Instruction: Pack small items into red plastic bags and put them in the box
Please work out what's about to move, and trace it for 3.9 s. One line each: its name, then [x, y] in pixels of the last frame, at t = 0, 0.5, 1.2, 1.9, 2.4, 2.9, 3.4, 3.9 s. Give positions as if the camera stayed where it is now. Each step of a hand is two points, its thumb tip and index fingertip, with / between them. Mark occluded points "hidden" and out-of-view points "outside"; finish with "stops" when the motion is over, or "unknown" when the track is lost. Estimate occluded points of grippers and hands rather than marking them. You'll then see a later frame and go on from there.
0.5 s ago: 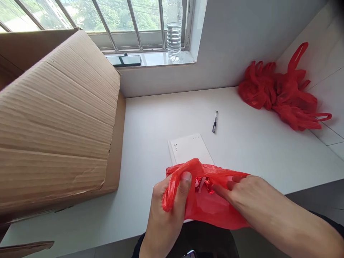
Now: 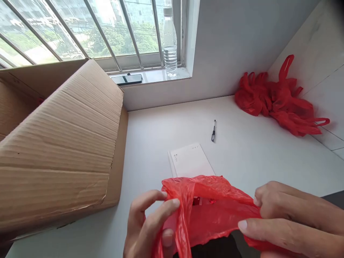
red plastic bag with small items: [212, 205] [222, 197] [222, 202] [202, 191] [204, 187] [199, 183] [192, 184] [193, 184]

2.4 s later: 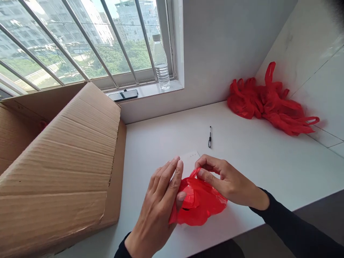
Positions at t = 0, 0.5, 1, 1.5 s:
red plastic bag with small items: [199, 201] [198, 194] [192, 196] [193, 195]
left hand: [176, 192]/[183, 168] [191, 208]/[191, 183] [194, 204]/[200, 184] [193, 205]/[198, 184]
right hand: [199, 171]/[200, 178] [211, 179]/[211, 177] [205, 196]/[197, 177] [204, 197]/[198, 179]

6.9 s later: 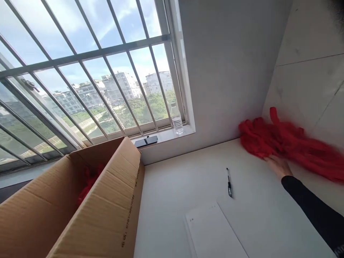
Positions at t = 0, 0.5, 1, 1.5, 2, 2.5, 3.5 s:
red plastic bag with small items: [258, 145] [261, 152] [252, 199] [223, 247] outside [217, 256] outside
right hand: [268, 154]/[268, 156] [269, 154]/[271, 156] [268, 195]/[264, 199] [247, 235]/[240, 218] [232, 249]/[228, 243] [245, 250]/[242, 250] [256, 255]/outside

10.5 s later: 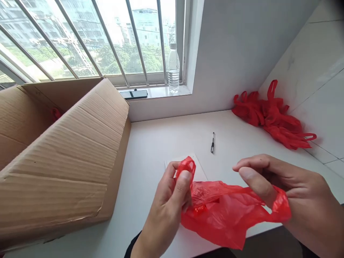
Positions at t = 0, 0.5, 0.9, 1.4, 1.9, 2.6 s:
red plastic bag with small items: [223, 211] [210, 205] [202, 203] [201, 203] [205, 204] [196, 201]
left hand: [191, 171]/[194, 177] [217, 179]/[213, 198] [202, 165]/[193, 189] [207, 193]/[206, 185] [185, 188]/[196, 167] [194, 215]/[199, 191]
right hand: [239, 170]/[237, 176] [224, 178]/[212, 168] [207, 168]/[201, 169] [207, 177]/[193, 168] [197, 176]/[195, 184] [208, 204]/[198, 185]

